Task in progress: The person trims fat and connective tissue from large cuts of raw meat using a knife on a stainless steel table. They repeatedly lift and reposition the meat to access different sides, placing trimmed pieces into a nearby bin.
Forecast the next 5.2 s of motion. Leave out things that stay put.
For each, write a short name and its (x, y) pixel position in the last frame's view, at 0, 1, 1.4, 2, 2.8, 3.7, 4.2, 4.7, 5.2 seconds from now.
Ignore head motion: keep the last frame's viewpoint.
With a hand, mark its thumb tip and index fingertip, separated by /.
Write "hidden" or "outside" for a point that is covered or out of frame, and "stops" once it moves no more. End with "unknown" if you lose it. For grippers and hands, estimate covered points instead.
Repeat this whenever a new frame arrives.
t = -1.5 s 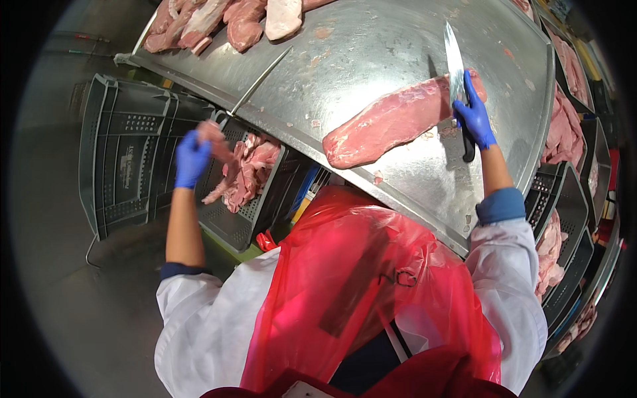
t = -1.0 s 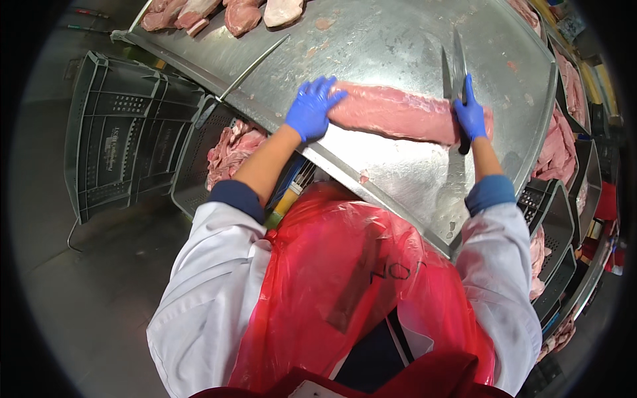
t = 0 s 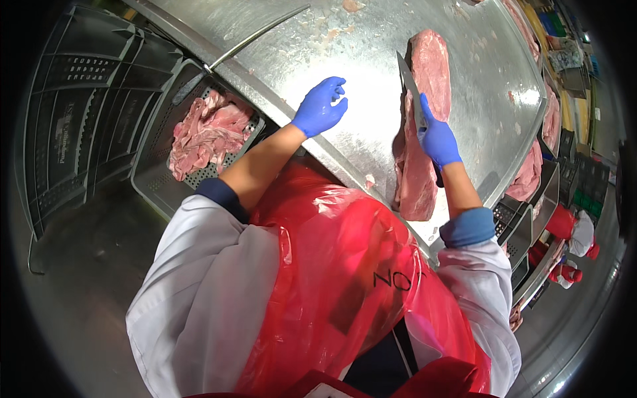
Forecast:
large knife with black handle: (419, 113) (415, 157) (406, 201) (404, 177) (449, 173) (446, 221) (445, 198) (472, 188) (416, 263)
long pork loin: (422, 121) (422, 121) (422, 121) (422, 121) (422, 121) (422, 121) (422, 121) (442, 119) (410, 125)
small meat trimming: hidden (402, 108) (396, 112) (392, 113) (318, 76) hidden hidden hidden hidden
thin pale tissue scrap: hidden hidden hidden hidden (405, 176) (356, 161) hidden hidden hidden
left hand: (343, 101)/(341, 85) (401, 108)/(395, 115) (397, 93)/(387, 103) (390, 89)/(385, 94) (392, 167)/(394, 165) (356, 162)/(346, 157) (250, 83)/(241, 64) (435, 119)/(447, 105) (415, 105)/(420, 110)
right hand: (427, 135)/(426, 100) (416, 175)/(422, 140) (405, 232)/(413, 199) (402, 204)/(412, 171) (442, 199)/(454, 171) (435, 236)/(458, 218) (430, 211)/(455, 197) (464, 188)/(484, 192) (408, 264)/(428, 264)

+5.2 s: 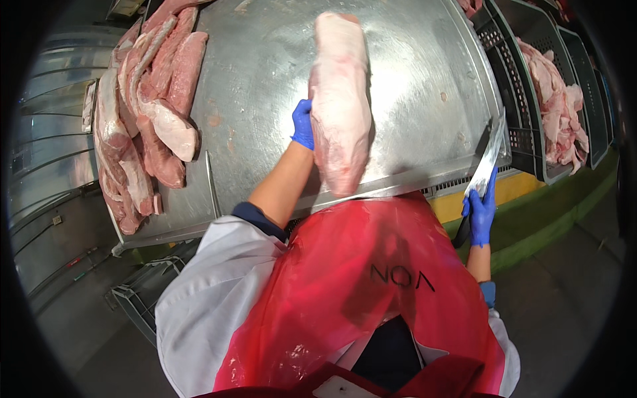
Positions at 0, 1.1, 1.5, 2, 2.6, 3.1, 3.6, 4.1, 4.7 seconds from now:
large knife with black handle: (480, 182) (474, 107) (450, 123) (427, 83) (431, 114) (401, 95) (402, 75) (394, 79) (362, 68)
long pork loin: (340, 104) (356, 93) (357, 92) (357, 92) (357, 92) (357, 92) (357, 92) (348, 90) (336, 90)
strip of pork fat: hidden hidden hidden (417, 65) (408, 68) (404, 66) (281, 100) (364, 105) (361, 86)
left hand: (314, 99)/(327, 89) (422, 87)/(418, 85) (424, 85)/(417, 86) (416, 65)/(410, 67) (409, 48)/(404, 51) (418, 35)/(409, 38) (282, 92)/(275, 87) (365, 114)/(359, 106) (390, 76)/(386, 76)
right hand: (472, 191)/(493, 168) (472, 128)/(480, 95) (451, 132)/(452, 100) (435, 107)/(430, 76) (435, 123)/(423, 89) (401, 105)/(390, 76) (405, 90)/(396, 55) (397, 91)/(391, 57) (388, 112)/(384, 106)

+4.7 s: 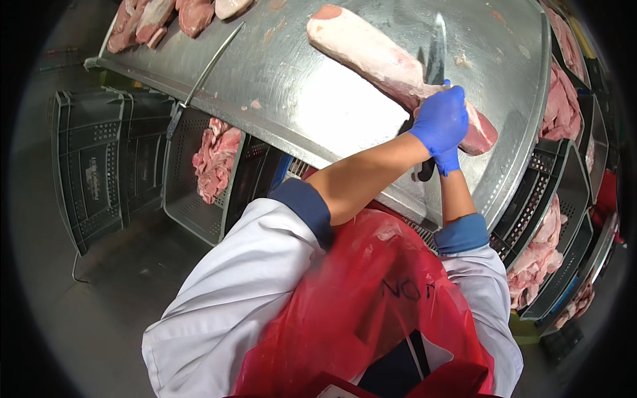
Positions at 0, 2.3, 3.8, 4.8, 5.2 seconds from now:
large knife with black handle: (435, 82) (429, 150) (483, 184) (453, 121) (448, 101)
long pork loin: (400, 76) (414, 82) (401, 81) (395, 76) (395, 76)
right hand: (421, 130)/(421, 123) (421, 167)/(443, 134) (465, 190)/(494, 183) (446, 134)/(465, 108) (439, 118)/(457, 95)

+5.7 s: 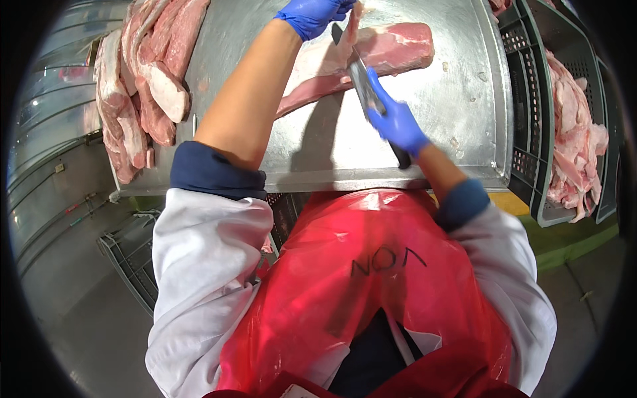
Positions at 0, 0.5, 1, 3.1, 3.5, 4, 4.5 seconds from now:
large knife with black handle: (368, 95) (342, 79) (323, 100) (252, 156) (374, 125) (455, 129) (410, 28)
long pork loin: (333, 68) (333, 68) (333, 68) (333, 68) (333, 68) (333, 68) (334, 84)
wide strip of fat and meat: (350, 32) (324, 37) (287, 47) (104, 161) hidden hidden hidden
right hand: (367, 99)/(367, 63) (348, 94)/(347, 57) (324, 105)/(327, 71) (260, 163)/(241, 137) (381, 143)/(380, 98) (448, 139)/(468, 105) (409, 31)/outside

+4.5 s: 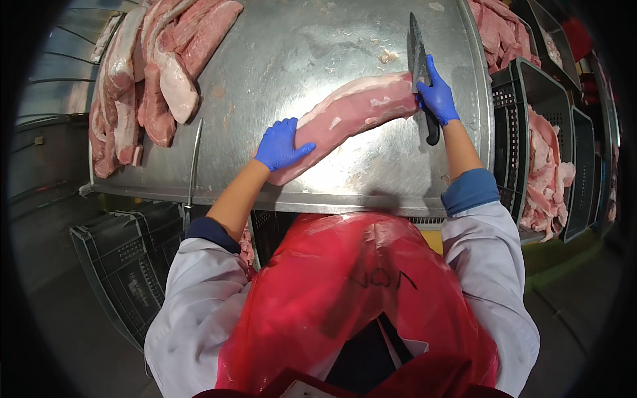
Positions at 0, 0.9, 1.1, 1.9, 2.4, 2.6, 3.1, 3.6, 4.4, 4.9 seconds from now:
large knife with black handle: (421, 80) (402, 113) (414, 172) (393, 110) (380, 95) (382, 127) (352, 127) (340, 149) (283, 166) (280, 203)
long pork loin: (343, 117) (349, 131) (350, 131) (340, 127) stops
narrow strip of fat and meat: hidden hidden hidden hidden (363, 71) (353, 78) (341, 79) (313, 91) (182, 185) (225, 131)
left hand: (313, 146)/(295, 122) (327, 167)/(314, 142) (330, 140)/(314, 129) (366, 76)/(359, 78) (366, 63)/(362, 66) (358, 59)/(356, 62) (338, 44)/(337, 46) (321, 32)/(318, 37) (98, 112)/(98, 119) unknown
right hand: (420, 82)/(429, 56) (398, 124)/(409, 98) (415, 174)/(423, 138) (396, 113)/(391, 85) (379, 102)/(375, 75) (386, 134)/(379, 105) (357, 135)/(352, 99) (348, 164)/(340, 130) (297, 180)/(285, 150) (289, 208)/(270, 182)

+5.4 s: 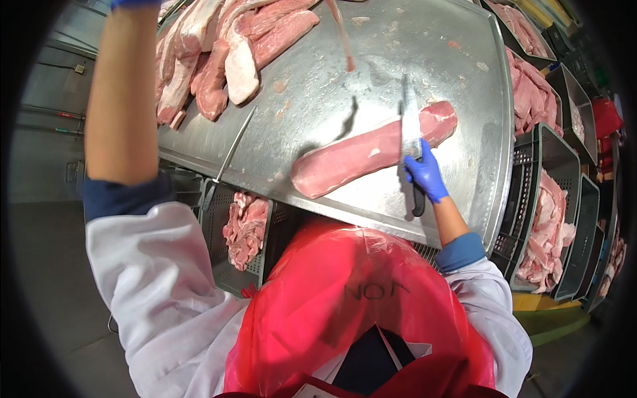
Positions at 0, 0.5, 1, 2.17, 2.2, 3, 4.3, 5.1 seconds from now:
large knife with black handle: (412, 144) (396, 113) (359, 101) (460, 186) (463, 190) (470, 169) (467, 177) (437, 134)
narrow strip of fat and meat: (316, 106) (326, 101) (336, 79) hidden hidden hidden hidden hidden
right hand: (410, 158)/(415, 142) (403, 108)/(398, 90) (365, 109)/(362, 95) (458, 198)/(467, 178) (460, 202)/(469, 182) (464, 175)/(462, 179) (461, 179)/(484, 167) (433, 144)/(448, 126)

